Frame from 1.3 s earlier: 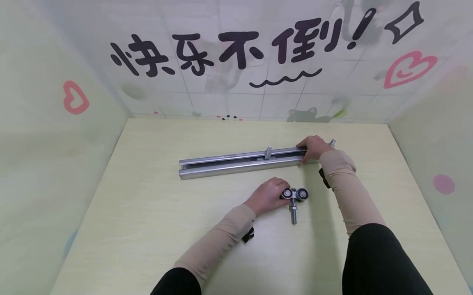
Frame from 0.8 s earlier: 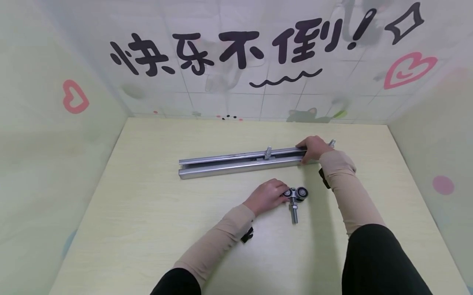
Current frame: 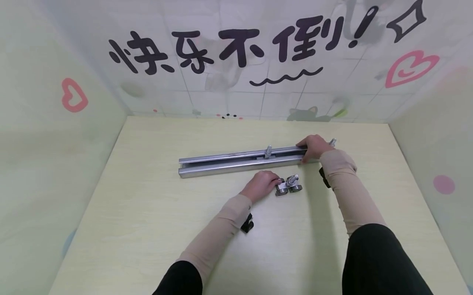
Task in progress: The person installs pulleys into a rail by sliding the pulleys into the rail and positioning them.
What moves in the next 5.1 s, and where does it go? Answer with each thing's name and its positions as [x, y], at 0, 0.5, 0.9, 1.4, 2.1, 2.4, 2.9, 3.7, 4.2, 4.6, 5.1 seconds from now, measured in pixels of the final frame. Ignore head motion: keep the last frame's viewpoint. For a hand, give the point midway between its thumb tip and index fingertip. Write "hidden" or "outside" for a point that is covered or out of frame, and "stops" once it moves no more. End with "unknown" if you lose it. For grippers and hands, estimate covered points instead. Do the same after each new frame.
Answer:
metal four-wheel pulley with bolt: [288, 186] [289, 186] [289, 186] [290, 185] [290, 185] [290, 185] [290, 185] [288, 185] [282, 186] [274, 189] [264, 189]
left hand: [274, 181] [275, 180] [285, 170] [294, 177] [289, 181] [288, 181] [288, 180] [287, 179] [278, 181] [270, 184] [260, 184]

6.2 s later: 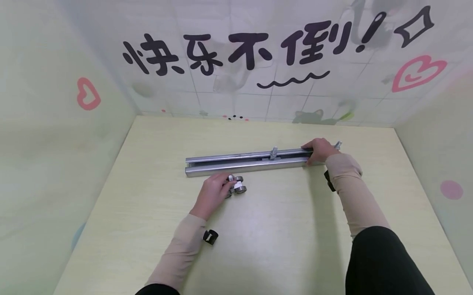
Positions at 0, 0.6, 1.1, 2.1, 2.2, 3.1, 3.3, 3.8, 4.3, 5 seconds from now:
metal four-wheel pulley with bolt: [234, 186] [218, 184] [207, 185] [191, 185] [189, 185] [174, 182] [171, 181] [170, 175] [173, 169] [176, 167]
left hand: [229, 181] [211, 179] [200, 179] [183, 178] [182, 178] [163, 175] [161, 173] [159, 166] [162, 161] [166, 158]

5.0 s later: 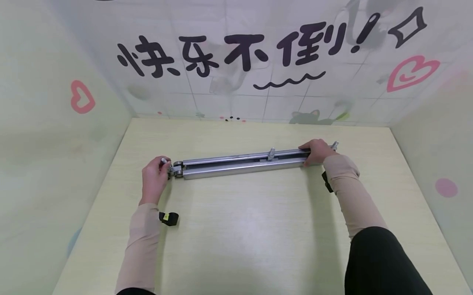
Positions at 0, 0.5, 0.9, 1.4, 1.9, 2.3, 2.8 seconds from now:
metal four-wheel pulley with bolt: [173, 170] [178, 169] [182, 168] [188, 166] [194, 165] [197, 165] [198, 165]
left hand: [163, 161] [170, 161] [175, 160] [182, 160] [188, 159] [191, 159] [192, 159]

